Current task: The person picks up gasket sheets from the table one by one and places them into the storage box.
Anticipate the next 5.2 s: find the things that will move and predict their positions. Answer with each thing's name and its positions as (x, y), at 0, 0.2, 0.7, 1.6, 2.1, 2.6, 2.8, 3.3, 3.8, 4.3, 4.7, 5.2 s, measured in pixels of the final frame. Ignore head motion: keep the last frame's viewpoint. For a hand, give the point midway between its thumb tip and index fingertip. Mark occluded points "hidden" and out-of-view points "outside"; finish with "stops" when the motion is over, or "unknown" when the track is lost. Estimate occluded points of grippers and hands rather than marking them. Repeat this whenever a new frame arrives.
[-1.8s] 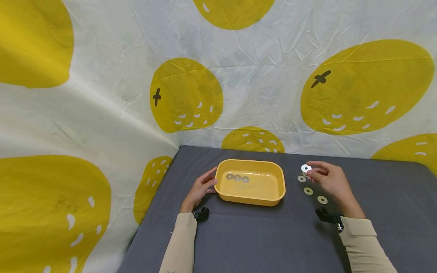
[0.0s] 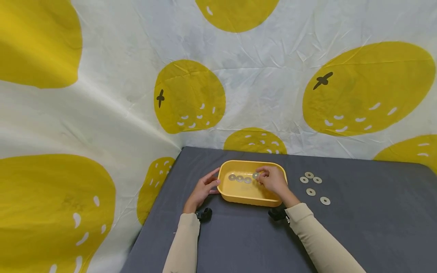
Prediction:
silver metal ring gasket: (325, 201) (325, 201) (325, 201) (325, 201) (325, 201) (325, 201) (325, 200) (324, 200) (325, 201) (324, 201) (324, 200) (319, 190)
right hand: (261, 174) (261, 176) (260, 179) (260, 173) (288, 170) (335, 188) (331, 195) (330, 200) (331, 201) (330, 202) (327, 200) (324, 191)

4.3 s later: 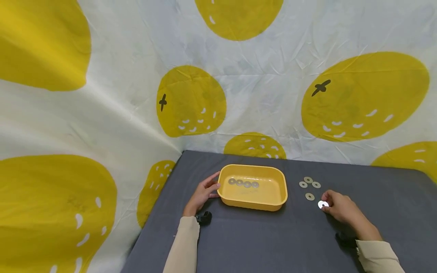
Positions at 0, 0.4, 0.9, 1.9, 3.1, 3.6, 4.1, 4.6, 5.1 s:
silver metal ring gasket: (323, 205) (322, 204) (318, 194) (295, 183) (264, 175) (264, 181) stops
right hand: (329, 206) (325, 204) (322, 195) (301, 183) (269, 174) (267, 179) (265, 182) stops

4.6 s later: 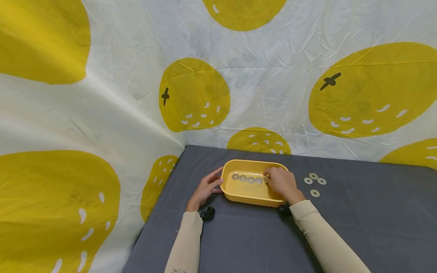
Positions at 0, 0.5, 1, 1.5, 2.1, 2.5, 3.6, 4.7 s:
right hand: (269, 178) (269, 180) (270, 179) (275, 170) (322, 170) (331, 179) stops

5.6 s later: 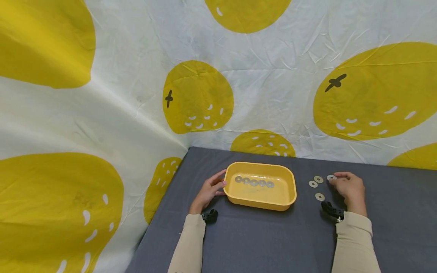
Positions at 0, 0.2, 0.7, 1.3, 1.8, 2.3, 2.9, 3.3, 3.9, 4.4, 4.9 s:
silver metal ring gasket: (332, 178) (331, 175) (321, 161) (291, 157) (264, 163) (246, 173) (239, 177) (238, 185) (237, 188) stops
right hand: (339, 178) (337, 175) (328, 162) (298, 157) (271, 163) (252, 173) (242, 177) (243, 184) (243, 187) (248, 173) (296, 167)

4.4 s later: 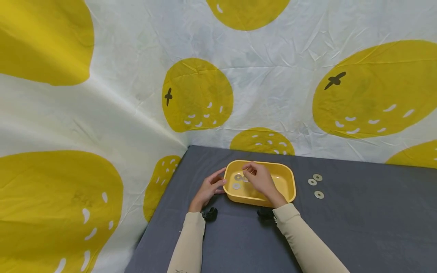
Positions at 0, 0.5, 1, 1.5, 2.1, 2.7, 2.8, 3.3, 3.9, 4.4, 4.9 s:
silver metal ring gasket: (318, 177) (318, 177) (318, 177) (317, 177) (318, 176) (320, 177) (319, 177) (320, 177) (323, 174) (325, 172) (311, 159)
right hand: (248, 171) (295, 165) (326, 175) (324, 177) (326, 177) (327, 178) (326, 178) (325, 177) (328, 174) (331, 172) (317, 159)

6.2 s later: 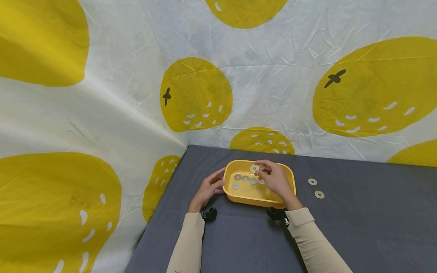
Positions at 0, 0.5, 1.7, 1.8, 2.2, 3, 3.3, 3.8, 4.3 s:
silver metal ring gasket: (255, 168) (249, 175) (249, 187) stops
right hand: (259, 168) (254, 174) (253, 187) (252, 187) (253, 184) (285, 165) (313, 168) (319, 180) (320, 182)

